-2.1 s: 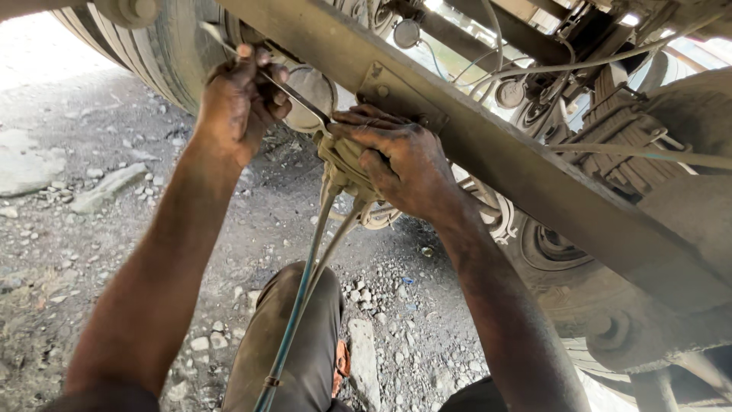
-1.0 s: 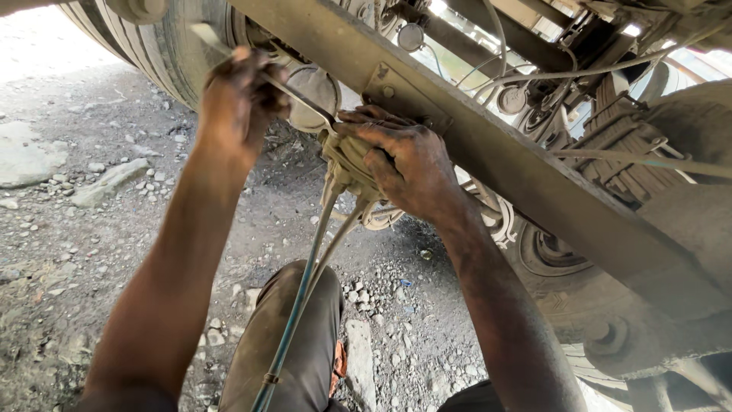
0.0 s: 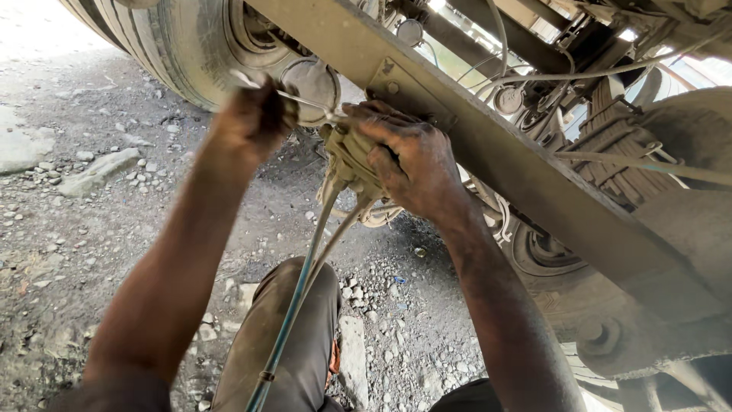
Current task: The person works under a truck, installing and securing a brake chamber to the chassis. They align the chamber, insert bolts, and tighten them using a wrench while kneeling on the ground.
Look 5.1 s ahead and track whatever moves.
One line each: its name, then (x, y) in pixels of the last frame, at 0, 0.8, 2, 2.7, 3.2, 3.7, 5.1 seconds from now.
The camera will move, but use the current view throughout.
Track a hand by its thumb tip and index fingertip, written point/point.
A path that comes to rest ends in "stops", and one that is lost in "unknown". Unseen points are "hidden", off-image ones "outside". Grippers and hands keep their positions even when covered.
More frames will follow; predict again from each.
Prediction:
silver ring wrench: (285, 96) (280, 181) (241, 151) (228, 128) (256, 72) (224, 116) (229, 102)
left hand: (256, 80)/(266, 84) (299, 168)/(306, 163) (249, 143)/(270, 139) (230, 137)/(239, 100) (277, 91)/(265, 68) (245, 135)/(237, 90) (222, 95)/(205, 85)
right hand: (370, 151)/(359, 127) (364, 160)/(351, 130) (358, 156)/(345, 128) (368, 161)/(358, 145) (367, 154)/(357, 129) (370, 158)/(347, 133) (338, 166)/(334, 150)

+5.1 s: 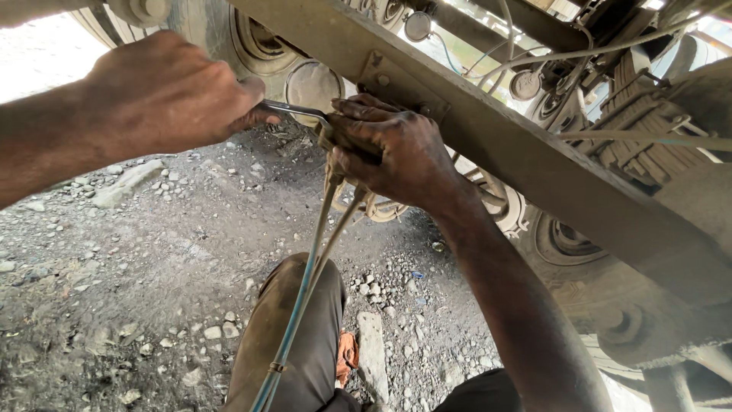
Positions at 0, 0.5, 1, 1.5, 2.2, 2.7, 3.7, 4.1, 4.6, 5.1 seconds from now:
silver ring wrench: (234, 98) (245, 94) (256, 86) (242, 82) (245, 126) (227, 110) (235, 108) (229, 93) (229, 95) (244, 93)
left hand: (227, 92)/(211, 83) (258, 116)/(215, 89) (269, 107)/(235, 74) (238, 86)/(221, 67) (239, 123)/(241, 92) (210, 86)/(207, 88) (225, 99)/(258, 72) (215, 83)/(214, 70) (191, 93)/(228, 62) (204, 89)/(243, 65)
right hand: (342, 159)/(339, 143) (351, 159)/(342, 142) (350, 157)/(335, 133) (359, 157)/(343, 127) (353, 159)/(338, 134) (349, 159)/(335, 135) (353, 160)/(344, 136) (347, 157)/(335, 132) (447, 140)/(442, 114) (416, 243)/(407, 223)

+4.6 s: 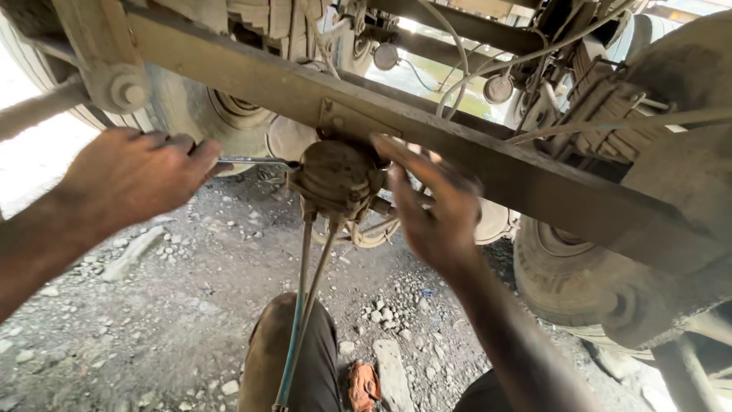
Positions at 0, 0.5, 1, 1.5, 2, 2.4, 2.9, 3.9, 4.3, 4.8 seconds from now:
silver ring wrench: (208, 158) (221, 154) (211, 133) (318, 281) (462, 204) (450, 208) (437, 224) (455, 203) (431, 239) (355, 259)
left hand: (175, 164)/(203, 131) (185, 158)/(216, 131) (193, 144)/(185, 122) (323, 280)/(323, 244) (355, 210)/(372, 170) (361, 207)/(370, 189) (362, 208)/(362, 193) (367, 203)/(369, 188) (371, 205)/(365, 190) (356, 191)/(364, 180)
right hand: (393, 165)/(383, 145) (393, 262)/(381, 244) (375, 260)/(362, 244) (345, 260)/(347, 245) (467, 204)/(445, 202) (449, 205)/(432, 199) (527, 238)/(493, 239) (530, 183)/(514, 188) (495, 259)/(457, 271) (321, 271)/(344, 243)

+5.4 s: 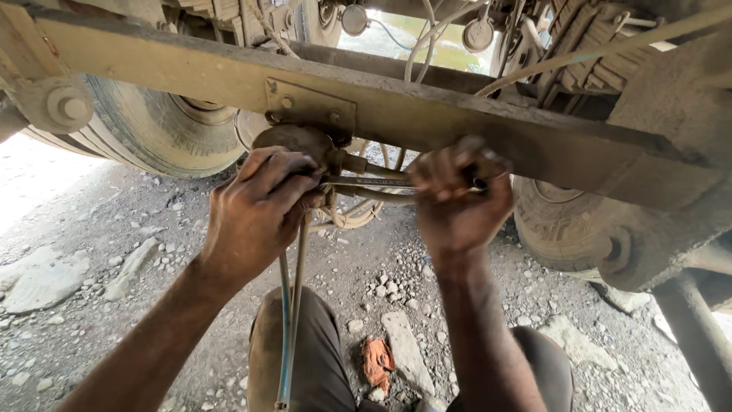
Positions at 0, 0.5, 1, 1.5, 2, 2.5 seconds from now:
silver ring wrench: (412, 183) (408, 226) (388, 245) (405, 208) (414, 181) (430, 209)
left hand: (317, 199)/(316, 181) (309, 197)/(316, 185) (301, 195)/(318, 189) (308, 192)/(309, 180) (318, 204)/(311, 187) (304, 206)/(317, 188)
right hand: (487, 155)/(460, 171) (512, 230)/(462, 256) (501, 284)/(436, 308) (513, 198)/(471, 232) (507, 132)/(482, 147) (547, 181)/(503, 228)

